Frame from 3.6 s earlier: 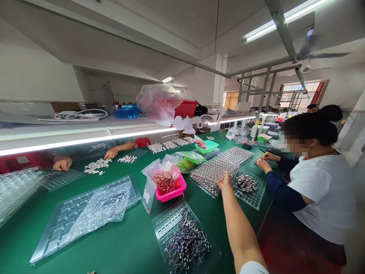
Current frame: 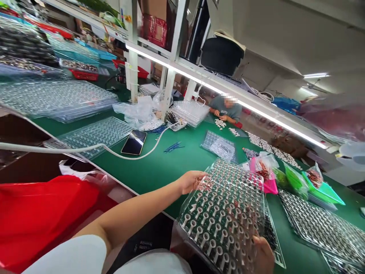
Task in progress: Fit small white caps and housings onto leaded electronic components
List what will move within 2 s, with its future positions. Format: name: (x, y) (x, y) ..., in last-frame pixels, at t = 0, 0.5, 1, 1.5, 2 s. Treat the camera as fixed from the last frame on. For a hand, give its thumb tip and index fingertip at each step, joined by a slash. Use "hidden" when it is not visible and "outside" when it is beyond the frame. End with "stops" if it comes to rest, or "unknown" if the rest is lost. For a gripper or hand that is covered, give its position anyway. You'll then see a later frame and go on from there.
clear tray filled with ring-shaped housings: (225, 217) (200, 194) (199, 196) (207, 185) (201, 174)
left hand: (208, 173)/(211, 175) (184, 167)/(185, 167) (178, 174)/(179, 174) (189, 184)/(190, 186) (198, 183)/(200, 192)
right hand: (251, 236)/(249, 238) (220, 206)/(217, 195) (218, 194)/(216, 193) (221, 169)/(220, 170) (215, 160)/(215, 159)

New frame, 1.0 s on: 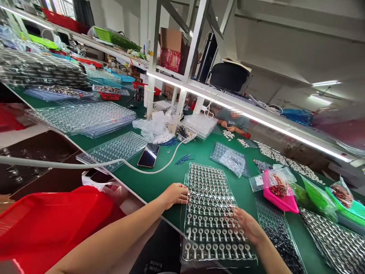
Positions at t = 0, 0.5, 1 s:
clear tray filled with ring-shaped housings: (212, 212) (218, 199) (212, 187)
left hand: (190, 187)/(191, 187) (202, 198)/(202, 200) (210, 198)/(212, 207)
right hand: (232, 211)/(230, 209) (232, 183)/(232, 183) (225, 173)/(225, 172)

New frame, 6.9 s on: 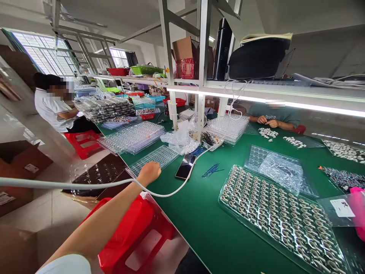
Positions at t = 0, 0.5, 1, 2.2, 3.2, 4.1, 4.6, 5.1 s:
empty clear plastic tray: (153, 160) (123, 162) (134, 149) (198, 236) (205, 238) (202, 228) (179, 219) (187, 205)
left hand: (161, 170)/(160, 164) (150, 157)/(149, 151) (134, 177)/(130, 180) (182, 189)/(179, 176) (185, 173)/(177, 166) (178, 250)/(188, 216) (150, 245)/(163, 236) (165, 233)/(176, 225)

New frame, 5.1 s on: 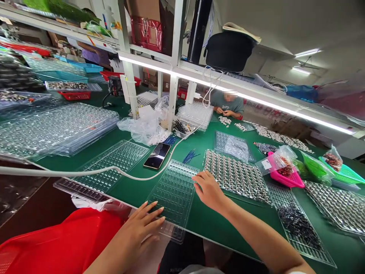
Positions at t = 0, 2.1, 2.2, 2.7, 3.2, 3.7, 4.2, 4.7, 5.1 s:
empty clear plastic tray: (171, 196) (202, 171) stops
left hand: (154, 232)/(167, 219) (240, 214)/(243, 203) (254, 217)/(259, 209) (252, 210)/(249, 201) (252, 210)/(249, 202) stops
right hand: (197, 184)/(191, 180) (311, 246)/(308, 216) (303, 246)/(297, 210) (294, 234)/(281, 199) (293, 232)/(278, 204) (293, 224)/(279, 207) (293, 223)/(282, 215) stops

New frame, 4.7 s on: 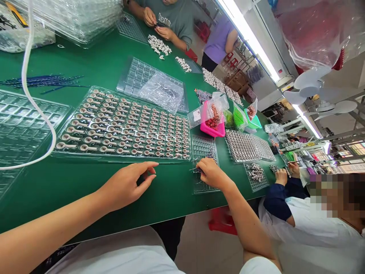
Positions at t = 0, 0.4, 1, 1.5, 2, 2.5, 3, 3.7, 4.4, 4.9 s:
bunch of purple leaded components: (200, 170) (198, 170) (163, 173) (159, 178) (160, 175) (157, 178) stops
left hand: (155, 176)/(158, 168) (155, 176)/(158, 168) (152, 173)/(156, 167) (141, 192)/(148, 174) (150, 186)/(160, 174) (133, 181)/(141, 172) (130, 195)/(134, 191) (143, 192)/(142, 197) (147, 169)/(149, 173) (147, 168)/(147, 174)
right hand: (205, 172)/(197, 170) (203, 172)/(195, 170) (157, 182)/(154, 182) (168, 191)/(172, 175) (160, 194)/(156, 183) (168, 200)/(166, 195) (157, 202)/(152, 208) (151, 195)/(150, 181) unknown

